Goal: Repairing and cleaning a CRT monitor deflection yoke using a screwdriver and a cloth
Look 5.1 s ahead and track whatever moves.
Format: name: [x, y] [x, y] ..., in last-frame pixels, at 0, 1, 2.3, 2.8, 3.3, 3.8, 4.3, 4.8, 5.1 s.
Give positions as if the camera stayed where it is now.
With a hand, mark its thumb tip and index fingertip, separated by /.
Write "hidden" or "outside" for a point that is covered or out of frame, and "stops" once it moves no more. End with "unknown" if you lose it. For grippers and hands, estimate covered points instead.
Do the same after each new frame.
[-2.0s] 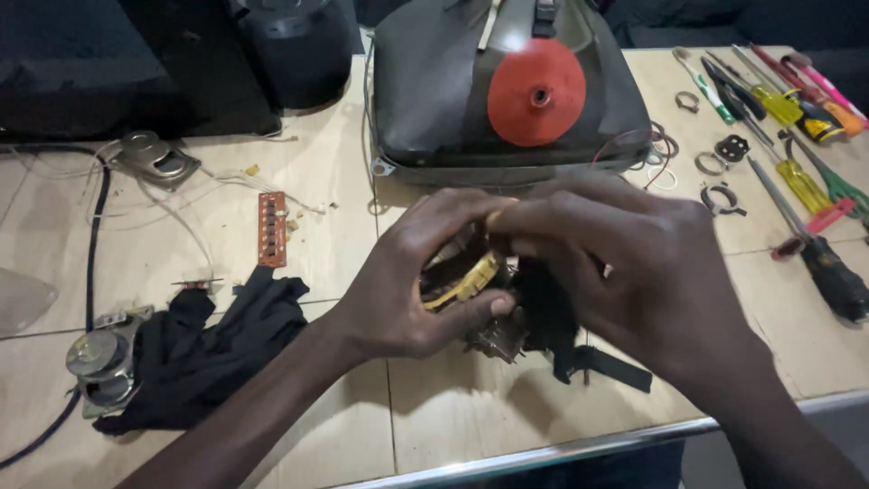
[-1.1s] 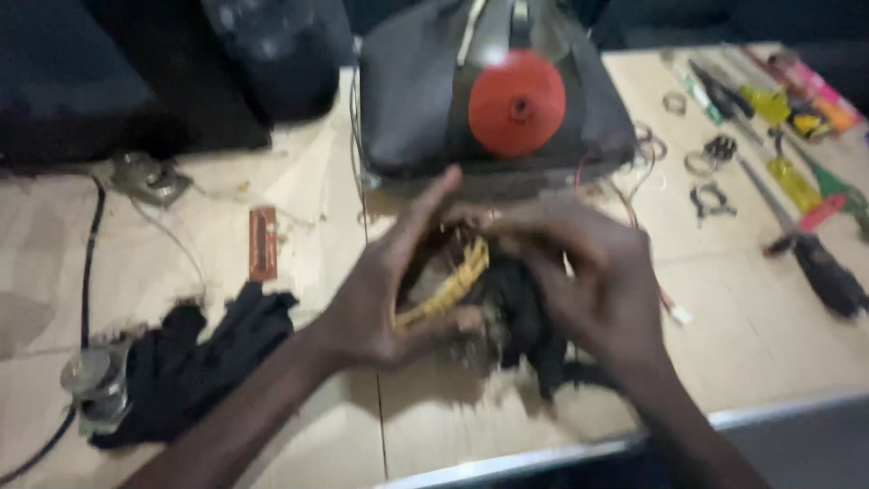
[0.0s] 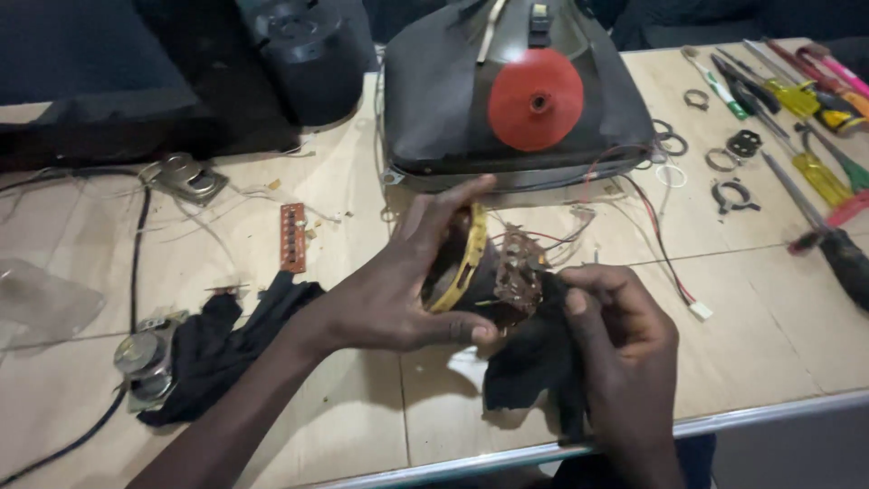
deflection yoke with yellow rim: [475, 265] [488, 283] [492, 277] [501, 277] [491, 269] [484, 263] [472, 268] [473, 275] [489, 281]
small black cleaning cloth: [538, 353] [532, 340] [546, 365] [568, 373] [538, 328] [517, 346] [515, 354] [545, 326] [555, 325]
left hand: [493, 337]/[492, 185] [489, 336]/[470, 227] [488, 333]/[472, 234] [497, 330]/[480, 238] [486, 324]/[480, 235] [488, 321]/[457, 224] [500, 334]/[444, 202] [526, 356]/[488, 222] [505, 387]/[514, 216]
right hand: [572, 298]/[565, 286] [538, 288]/[540, 276] [498, 322]/[508, 302] [516, 315]/[516, 317] [511, 284]/[514, 282] [500, 312]/[495, 297] [521, 322]/[522, 316] [544, 267]/[539, 251] [561, 263]/[552, 235]

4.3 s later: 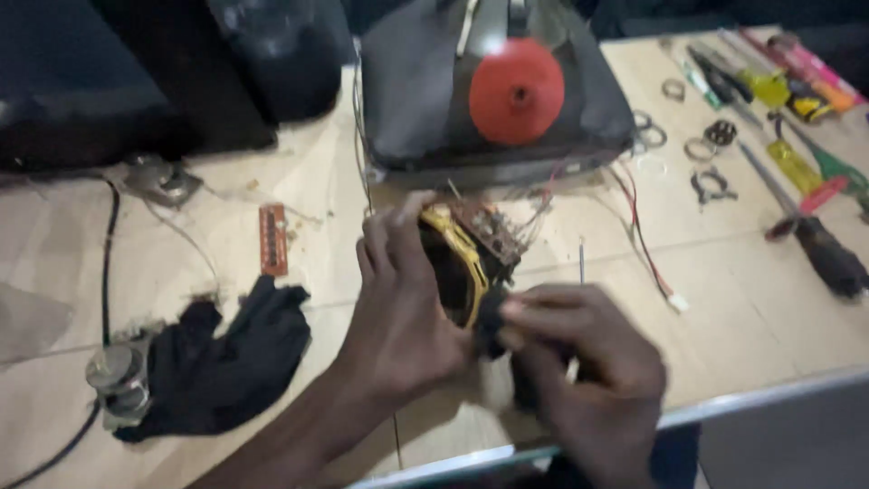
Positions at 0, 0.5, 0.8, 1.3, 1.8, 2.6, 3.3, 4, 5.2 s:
deflection yoke with yellow rim: [462, 261] [463, 268] [480, 274] [475, 273] [469, 267] [458, 263] [458, 263] [443, 258] [445, 252]
small black cleaning cloth: [508, 346] [537, 317] [546, 316] [525, 338] [534, 337] [500, 350] [472, 360] [442, 351] [440, 360]
left hand: [492, 326]/[432, 195] [518, 348]/[477, 215] [498, 379]/[503, 207] [477, 331]/[481, 216] [476, 328]/[462, 214] [460, 326]/[439, 206] [445, 332]/[438, 207] [440, 316]/[429, 211] [437, 316]/[429, 209]
right hand: [512, 314]/[513, 307] [534, 258]/[529, 242] [551, 253]/[541, 226] [546, 291]/[534, 264] [556, 292]/[541, 273] [498, 341]/[472, 323] [457, 328]/[432, 312] [423, 312]/[413, 316] [425, 326]/[406, 320]

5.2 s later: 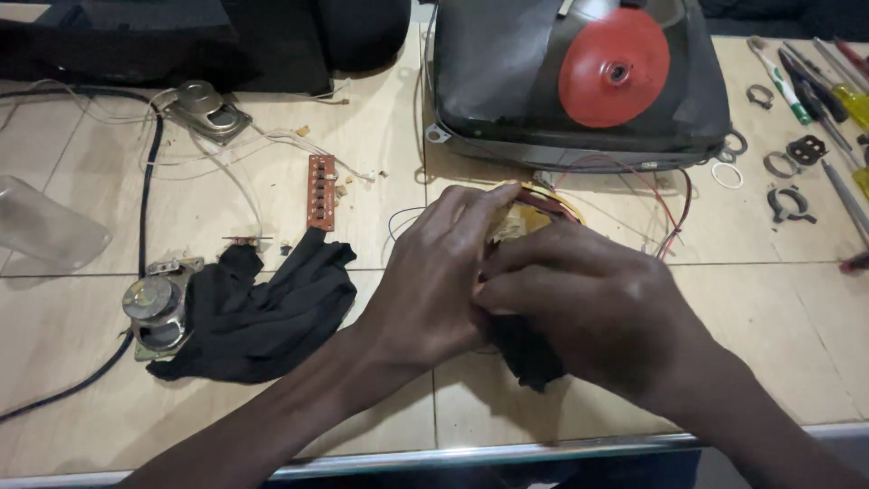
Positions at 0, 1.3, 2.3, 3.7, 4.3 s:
deflection yoke with yellow rim: [527, 234] [535, 257] [582, 266] [581, 263] [574, 266]
small black cleaning cloth: [524, 350] [658, 377] [655, 399] [642, 331] [622, 353]
left hand: [503, 301]/[518, 185] [534, 314]/[517, 190] [562, 377]/[651, 231] [573, 316]/[637, 250] [550, 316]/[633, 245]
right hand: [511, 311]/[488, 301] [717, 355]/[668, 334] [683, 360]/[680, 334] [660, 283]/[657, 277] [630, 285]/[642, 298]

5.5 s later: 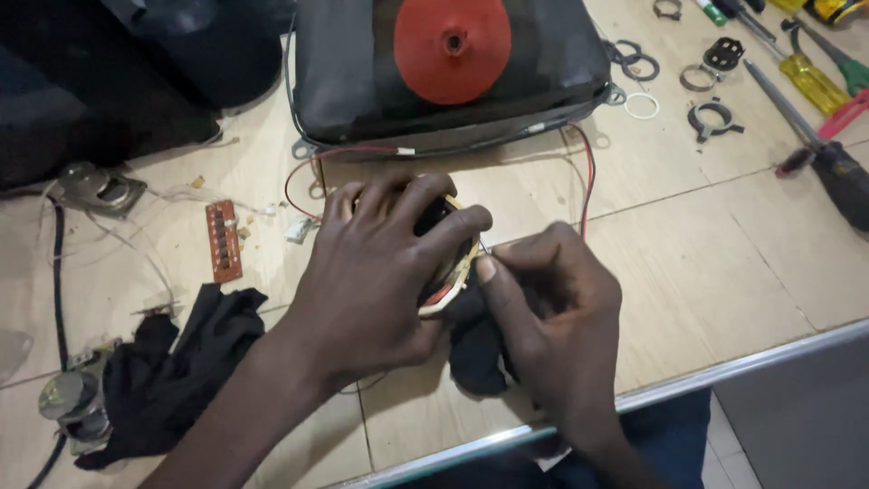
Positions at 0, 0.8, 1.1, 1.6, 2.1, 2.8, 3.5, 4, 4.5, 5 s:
deflection yoke with yellow rim: [437, 265] [436, 266] [435, 266] [420, 251] [404, 251] [409, 245] [409, 233] [396, 245] [408, 238] [401, 230]
small black cleaning cloth: [479, 342] [473, 347] [475, 347] [495, 352] [448, 354] [429, 362] [435, 346] [458, 324] [420, 335] [423, 330]
left hand: [433, 317]/[481, 229] [447, 315]/[478, 230] [447, 304]/[475, 226] [453, 253]/[444, 176] [419, 292]/[433, 180] [422, 293]/[424, 168] [431, 286]/[423, 164] [431, 315]/[438, 155] [426, 297]/[420, 160] [418, 286]/[395, 144]
right hand: [490, 261]/[502, 272] [476, 281]/[469, 271] [488, 285]/[482, 271] [516, 289]/[526, 280] [425, 284]/[417, 261] [420, 285]/[415, 284] [417, 265]/[409, 264] [443, 237]/[438, 223] [419, 279]/[412, 269] [415, 263]/[416, 248]

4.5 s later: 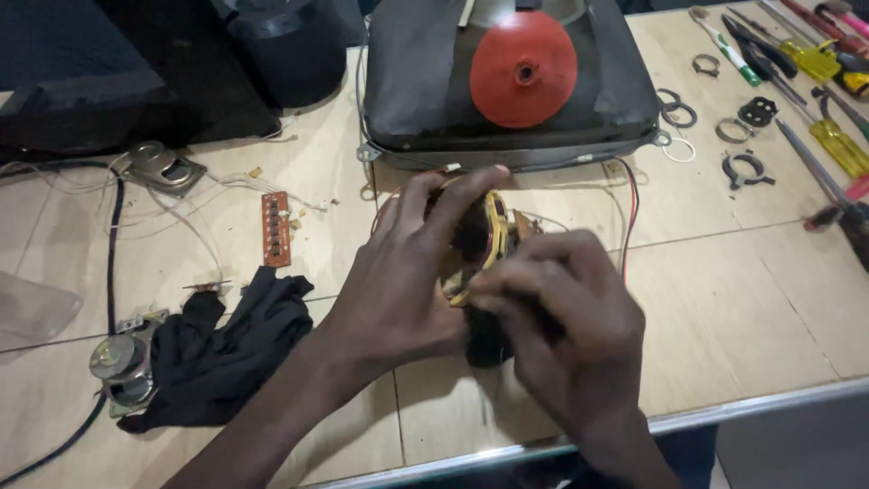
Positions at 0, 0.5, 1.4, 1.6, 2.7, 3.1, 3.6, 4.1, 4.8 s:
deflection yoke with yellow rim: [478, 244] [470, 237] [465, 232] [476, 223] [491, 277] [501, 286] [490, 263] [472, 255] [471, 268]
small black cleaning cloth: [489, 333] [489, 330] [517, 280] [465, 288] [560, 324] [565, 343] [549, 346] [518, 358] [549, 329]
left hand: [485, 301]/[502, 175] [477, 290]/[477, 158] [484, 279]/[469, 156] [477, 292]/[469, 157] [499, 325]/[512, 194] [503, 339]/[515, 202] [489, 319]/[456, 187] [458, 319]/[450, 182] [498, 358]/[458, 176]
right hand: [491, 282]/[488, 272] [487, 267]/[490, 253] [529, 230]/[527, 198] [489, 292]/[460, 289] [549, 231]/[529, 203] [575, 262]/[550, 233] [544, 249]/[544, 231] [544, 263]/[538, 229] [517, 226]/[501, 207]

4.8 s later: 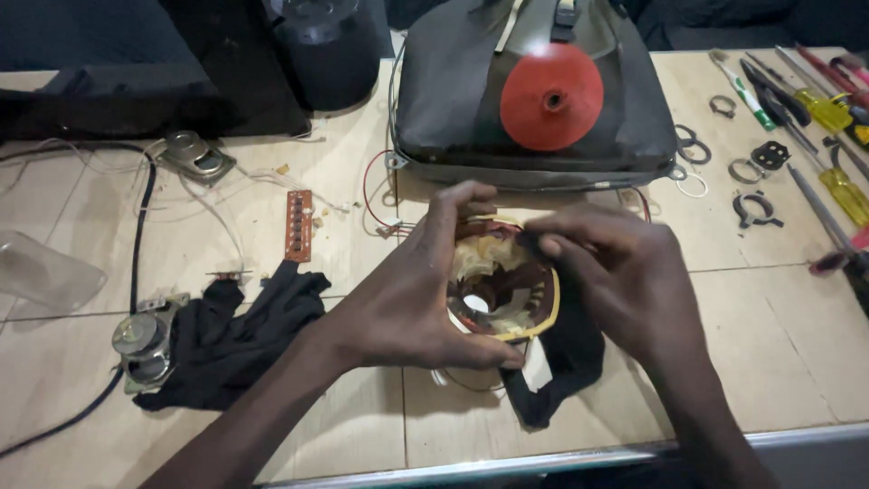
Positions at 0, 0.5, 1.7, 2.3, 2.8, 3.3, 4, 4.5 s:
deflection yoke with yellow rim: [498, 281] [500, 288] [494, 285] [488, 284] [481, 285] [482, 299] [484, 291] [482, 289]
small black cleaning cloth: [565, 346] [558, 363] [559, 376] [594, 332] [538, 272] [504, 294] [511, 291] [596, 292]
left hand: [518, 369]/[492, 194] [518, 373]/[492, 200] [513, 359]/[481, 231] [507, 363]/[471, 226] [498, 368]/[461, 232] [493, 367]/[468, 235] [489, 366]/[458, 234] [498, 372]/[469, 226]
right hand: [541, 246]/[527, 227] [568, 298]/[555, 278] [593, 327]/[524, 304] [593, 292]/[577, 255] [550, 267]/[522, 256] [550, 328]/[502, 315] [571, 300]/[488, 303] [632, 260]/[588, 237]

